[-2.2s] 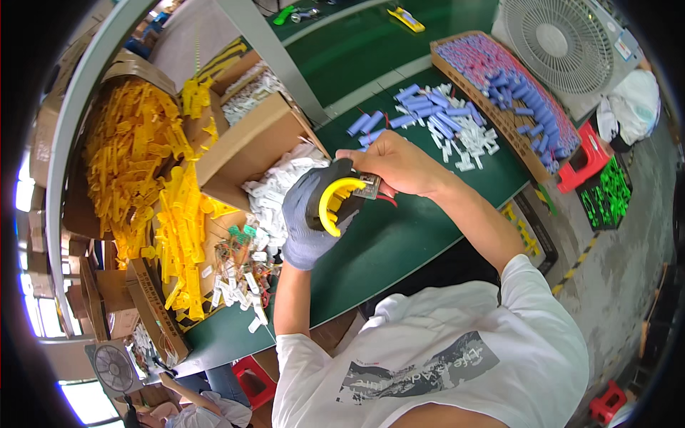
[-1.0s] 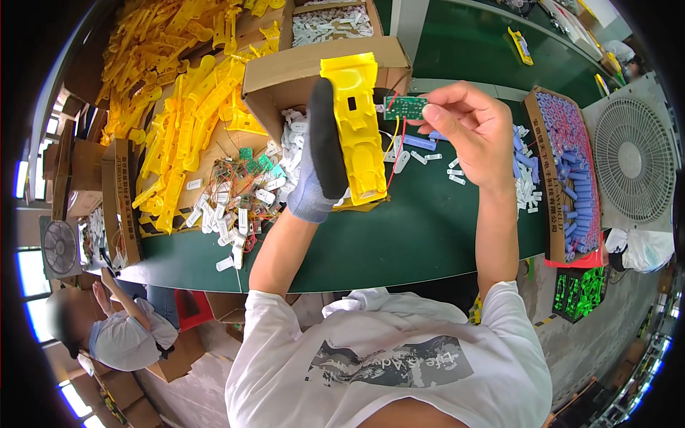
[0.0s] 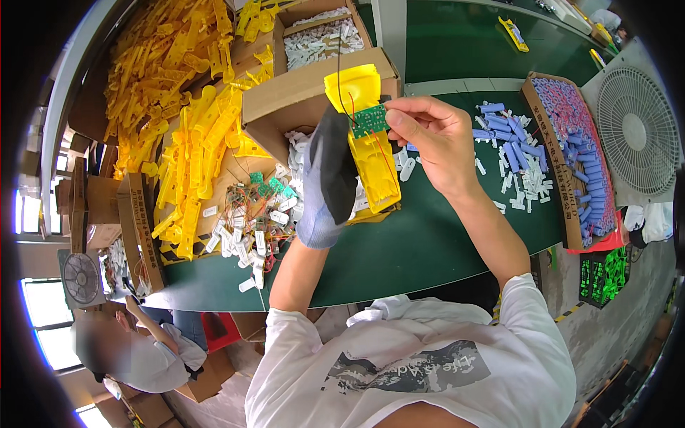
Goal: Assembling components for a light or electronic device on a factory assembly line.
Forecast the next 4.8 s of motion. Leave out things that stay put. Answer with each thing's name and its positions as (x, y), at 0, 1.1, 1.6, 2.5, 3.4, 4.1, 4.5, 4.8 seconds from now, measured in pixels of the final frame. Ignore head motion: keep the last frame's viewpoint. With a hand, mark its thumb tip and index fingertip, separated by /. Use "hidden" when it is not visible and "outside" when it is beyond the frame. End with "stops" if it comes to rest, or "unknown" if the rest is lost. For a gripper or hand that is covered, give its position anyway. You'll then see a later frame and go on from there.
yellow plastic housing shell: (368, 144) (366, 146) (390, 183) (400, 217) (399, 211) stops
green circuit board with wires: (370, 121) (364, 120) (393, 162) (399, 202) (398, 195) stops
white oval plastic cover: hidden hidden hidden (408, 162) (414, 194) (407, 193) (402, 196) (416, 204)
left hand: (333, 116)/(361, 98) (359, 125)/(368, 103) (384, 163)/(386, 133) (398, 199)/(398, 192) (392, 195)/(390, 186) stops
right hand: (392, 120)/(385, 104) (388, 123)/(390, 131) (426, 174)/(424, 179) (404, 169)/(411, 156) (406, 200)/(413, 204) (406, 207)/(403, 188) (406, 211)/(395, 184) (411, 199)/(409, 190)

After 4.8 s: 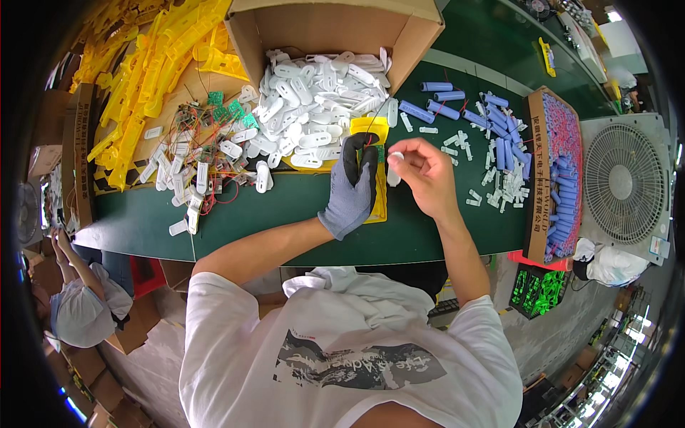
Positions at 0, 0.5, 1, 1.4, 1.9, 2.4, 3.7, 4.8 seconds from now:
green circuit board with wires: (378, 154) (378, 152) (380, 161) (379, 162) (380, 157) (378, 159) (384, 162) (390, 163)
white oval plastic cover: (395, 169) (398, 185) (400, 190) (402, 190) (407, 172) (418, 186) (393, 162) (399, 172)
left hand: (369, 153)/(369, 139) (372, 147)/(374, 141) (374, 162)/(376, 148) (378, 160)/(379, 150) (377, 152)/(378, 145) (375, 156)/(376, 148) (380, 162)/(381, 148) (383, 162)/(385, 149)
right hand: (391, 162)/(390, 151) (389, 167)/(393, 168) (389, 169)/(392, 173) (393, 169)/(397, 173) (408, 152)/(409, 157) (427, 177)/(415, 181) (392, 176)/(390, 153) (390, 177)/(398, 160)

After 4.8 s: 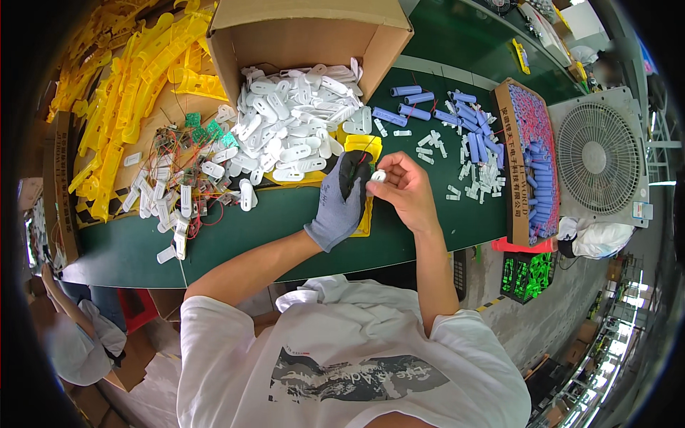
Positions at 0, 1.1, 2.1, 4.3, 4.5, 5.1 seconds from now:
yellow plastic housing shell: (364, 187) (355, 189) (364, 188) (378, 183) (383, 196) (383, 202)
green circuit board with wires: (368, 170) (360, 173) (370, 171) (381, 158) (387, 172) (389, 188)
white oval plastic cover: (378, 178) (371, 172) (376, 173) (389, 161) (395, 174) (401, 190)
left hand: (362, 171)/(362, 158) (350, 177)/(356, 162) (361, 171)/(363, 158) (381, 160)/(356, 116) (376, 171)/(373, 138) (386, 191)/(387, 143)
right hand: (371, 184)/(376, 166) (372, 182)/(375, 168) (372, 190)/(377, 167) (394, 206)/(375, 204) (410, 221)/(383, 239) (401, 203)/(407, 184)

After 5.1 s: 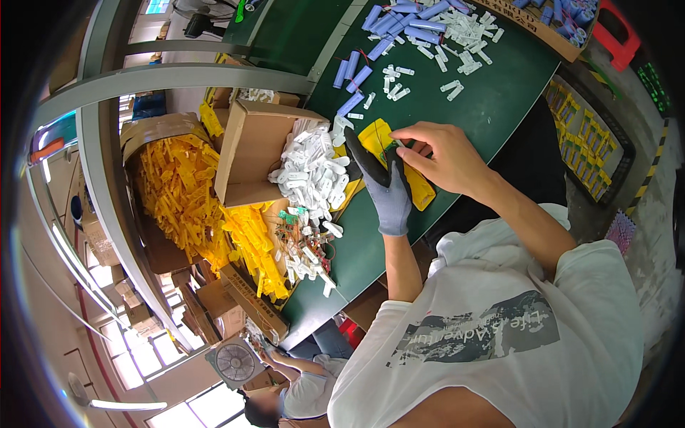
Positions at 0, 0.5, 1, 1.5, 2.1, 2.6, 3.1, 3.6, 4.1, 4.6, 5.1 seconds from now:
yellow plastic housing shell: (398, 164) (401, 165) (406, 163) (373, 165) (390, 176) (411, 160) (406, 160) (408, 153) stops
green circuit board with wires: (392, 151) (390, 150) (395, 150) (357, 161) (372, 169) (396, 162) hidden hidden hidden hidden hidden
white oval plastic cover: (399, 143) (397, 144) hidden hidden (381, 159) hidden hidden hidden hidden hidden hidden
blue cylindrical battery with wires: hidden hidden hidden hidden hidden hidden hidden hidden (426, 26) (428, 146) (419, 140)
left hand: (393, 154)/(352, 132) (393, 152)/(382, 142) (402, 152)/(389, 142) (357, 159)/(314, 163) (363, 179)/(347, 155) (419, 179)/(410, 147) (399, 175)/(399, 164) (404, 165)/(394, 157) (414, 160)/(403, 151) (412, 160)/(403, 150) (408, 158)/(397, 151)
right hand: (403, 154)/(398, 135) (406, 155)/(396, 138) (416, 155)/(399, 134) (398, 183)/(391, 148) (428, 212)/(419, 192) (439, 166)/(424, 143) (441, 164)/(427, 138) (438, 152)/(426, 128) (435, 32)/(427, 20) (436, 150)/(426, 140) (431, 146)/(414, 137)

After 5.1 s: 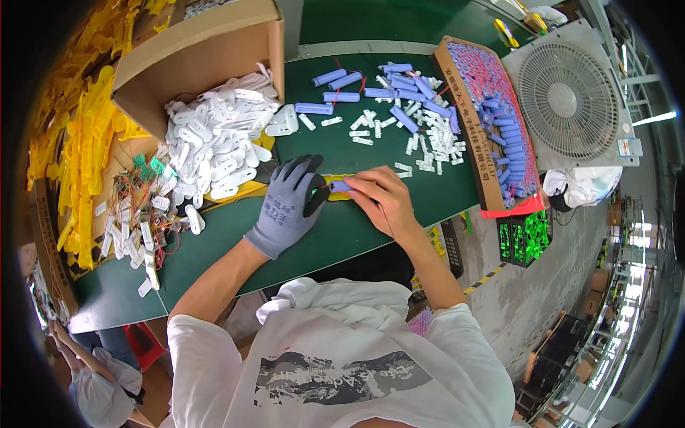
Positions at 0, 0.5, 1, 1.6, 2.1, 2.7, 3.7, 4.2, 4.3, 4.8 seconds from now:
green circuit board with wires: hidden (319, 196) (312, 194) (309, 194) (313, 196) (317, 199) (317, 198) (316, 195) (319, 195) (338, 196)
blue cylindrical battery with wires: (347, 186) (350, 191) (375, 201) (368, 179) (347, 190) (342, 191) (346, 191) (347, 188) stops
small white plastic clip: (404, 174) (404, 174) (404, 174) (404, 174) (404, 174) (404, 174) (374, 187) stops
right hand: (351, 197)/(348, 182) (351, 198)/(351, 184) (366, 201)/(373, 190) (367, 186)/(369, 179) (352, 197)/(351, 185) (349, 199)/(347, 185) (381, 196)/(389, 195) (378, 199)/(381, 198) (379, 202)/(382, 201) (374, 199)/(380, 191)

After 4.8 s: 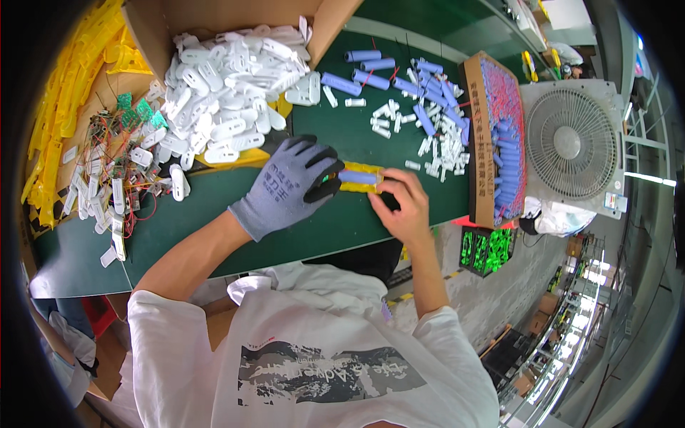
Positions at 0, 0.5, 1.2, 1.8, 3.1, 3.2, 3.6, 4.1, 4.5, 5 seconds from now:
yellow plastic housing shell: (340, 177) (359, 195) outside hidden hidden hidden hidden hidden hidden hidden
blue cylindrical battery with wires: (358, 178) (376, 210) outside hidden hidden hidden hidden hidden hidden hidden
yellow plastic housing shell: hidden hidden hidden hidden hidden hidden (266, 191) (323, 176) stops
wired circuit board with white part: hidden hidden hidden hidden hidden hidden hidden hidden (126, 172) (92, 119)
left hand: (326, 188)/(337, 165) (317, 196)/(325, 152) (336, 214)/(342, 192) (354, 207)/(356, 183) (74, 102)/(66, 74) (62, 144)/(51, 117) (293, 239)/(269, 203) (237, 198)/(222, 195) (134, 173)/(113, 153) (70, 168)/(64, 151)
right hand: (374, 194)/(383, 188) (377, 231)/(391, 228) outside/(431, 6) (528, 56)/(518, 57) (551, 352)/(546, 345) (548, 352)/(542, 346) (536, 362)/(528, 358) (525, 374)/(516, 375) (521, 380)/(512, 382) (509, 398)/(500, 401)

